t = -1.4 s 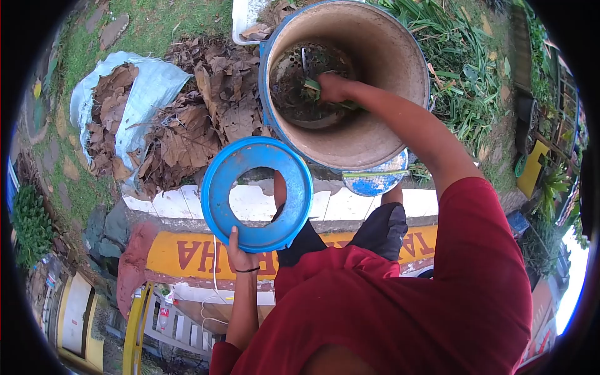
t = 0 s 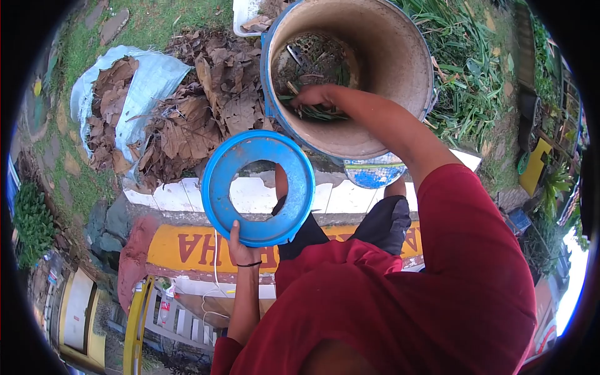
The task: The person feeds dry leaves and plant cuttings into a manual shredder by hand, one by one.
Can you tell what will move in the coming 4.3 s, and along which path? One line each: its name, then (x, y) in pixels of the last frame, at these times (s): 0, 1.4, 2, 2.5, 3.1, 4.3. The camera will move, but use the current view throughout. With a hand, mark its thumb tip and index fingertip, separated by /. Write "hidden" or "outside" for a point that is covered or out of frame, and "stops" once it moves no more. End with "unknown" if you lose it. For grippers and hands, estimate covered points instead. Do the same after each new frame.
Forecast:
blue ring-shaped lid: (258, 188) (216, 97) (193, 192) (217, 208) (210, 197) (314, 52)
bunch of green cuttings: (314, 106) (509, 158) (325, 93) (336, 84) (371, 67) (476, 197)
left hand: (235, 222)/(238, 210) (161, 175)/(175, 153) (178, 249)/(181, 230) (201, 253)/(205, 237) (191, 255)/(194, 235) (326, 133)/(305, 120)
right hand: (293, 108)/(296, 109) (523, 134)/(504, 119) (332, 101)/(317, 87) (318, 109)/(309, 104) (357, 67)/(365, 69) (500, 178)/(491, 177)

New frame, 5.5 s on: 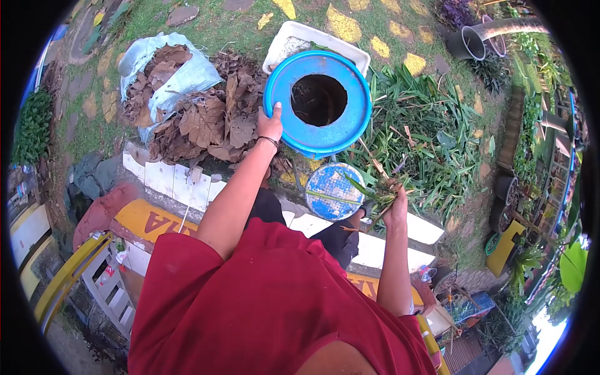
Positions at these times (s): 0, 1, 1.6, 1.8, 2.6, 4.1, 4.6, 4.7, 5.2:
bunch of green cuttings: (383, 194) (374, 191) (375, 192) (371, 187) (372, 185) (354, 63) (312, 96) (313, 95) hidden
left hand: (277, 102)/(265, 104) (288, 137)/(294, 136) (290, 142)/(295, 139) (292, 146)/(295, 142) (296, 157)/(298, 152) (277, 75)/(268, 75) (277, 76)/(268, 76) unknown
right hand: (398, 182)/(391, 179) (388, 178)/(385, 178) (390, 174)/(383, 176) (383, 171)/(377, 171) (382, 172)/(378, 171) (374, 54)/(367, 48) (323, 87)/(321, 80) (326, 84)/(324, 78) (310, 82)/(325, 67)

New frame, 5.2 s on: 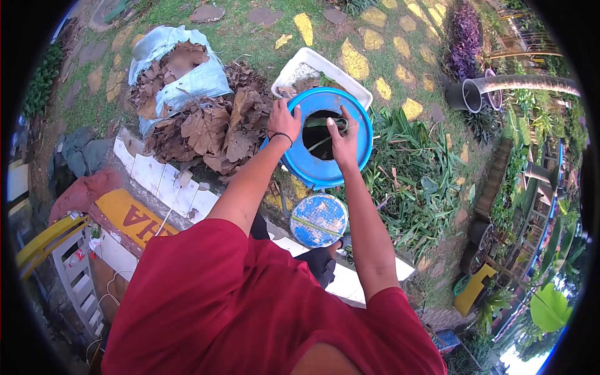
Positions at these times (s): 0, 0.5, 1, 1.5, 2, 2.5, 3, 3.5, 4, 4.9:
bunch of green cuttings with dry strips: hidden hidden (360, 252) (360, 252) (360, 252) (360, 252) (358, 252) (380, 260) (418, 250) (335, 129)
left hand: (298, 106)/(288, 103) (303, 107)/(291, 103) (304, 107)/(286, 101) (298, 104)/(277, 95) (290, 114)/(277, 112) (280, 123)/(264, 123) (289, 119)/(272, 116) (267, 96)/(255, 96) (284, 110)/(267, 123) (283, 111)/(275, 121)
right hand: (329, 121)/(344, 109) (374, 165)/(370, 152) (352, 154)/(351, 148) (401, 220)/(404, 213) (363, 264)/(378, 253) (356, 255)/(368, 245) (357, 257)/(365, 253) (382, 265)/(387, 265) (416, 250)/(421, 248) (339, 127)/(350, 121)

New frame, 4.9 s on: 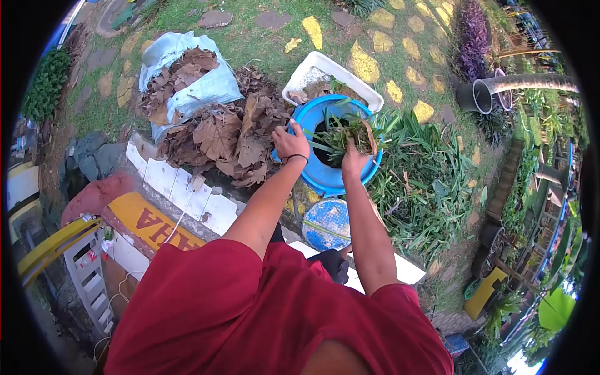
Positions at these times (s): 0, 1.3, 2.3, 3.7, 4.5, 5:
bunch of green cuttings with dry strips: (345, 137) (347, 132) (343, 140) (350, 140) (359, 141) (397, 136)
right hand: (349, 136)/(359, 129) (349, 138)/(360, 131) (350, 143)/(357, 136) (350, 145)/(359, 132) (364, 137)/(364, 132) (402, 134)/(406, 125)

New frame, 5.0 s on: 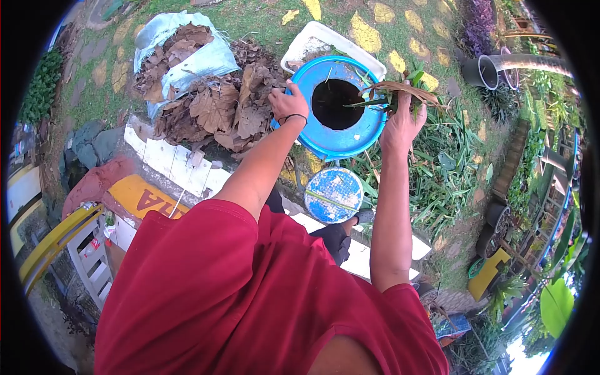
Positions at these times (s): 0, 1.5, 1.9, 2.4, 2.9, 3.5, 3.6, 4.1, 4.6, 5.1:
bunch of green cuttings with dry strips: (401, 90) (369, 91) (365, 91) hidden hidden hidden hidden hidden hidden hidden
long dry tan leaf: hidden hidden hidden hidden (379, 178) (379, 178) (379, 178) (379, 178) (379, 178) (394, 182)
left hand: (289, 80)/(281, 92) (288, 80)/(282, 92) (288, 80)/(281, 91) (289, 80)/(281, 92) (290, 80)/(282, 91) (294, 80)/(284, 92) (294, 79)/(283, 90) (285, 80)/(272, 90) (261, 69)/(254, 71) (265, 71)/(262, 75)
right hand: (408, 85)/(411, 78) (377, 82)/(376, 73) (369, 83)/(371, 74) (355, 123)/(366, 104) (344, 242)/(354, 230) (342, 237)/(348, 233) (348, 234)/(353, 230) (377, 221)/(379, 217) (383, 187)/(390, 182) (395, 195)/(395, 196)

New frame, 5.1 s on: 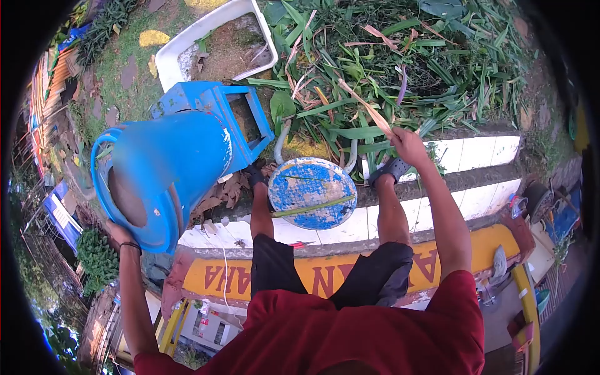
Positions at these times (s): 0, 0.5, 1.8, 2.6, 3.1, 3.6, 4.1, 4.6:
long dry tan leaf: (374, 115) (184, 312) (101, 258) hidden hidden hidden hidden hidden
left hand: (107, 218)/(116, 209) (108, 217)/(127, 218) (105, 223)/(120, 221) stops
right hand: (391, 136)/(395, 135) outside/(285, 366) (101, 269)/(76, 241) (94, 237)/(105, 195) (279, 297)/(293, 280) (269, 292)/(284, 275) (290, 296)/(304, 280) (293, 299)/(306, 283)

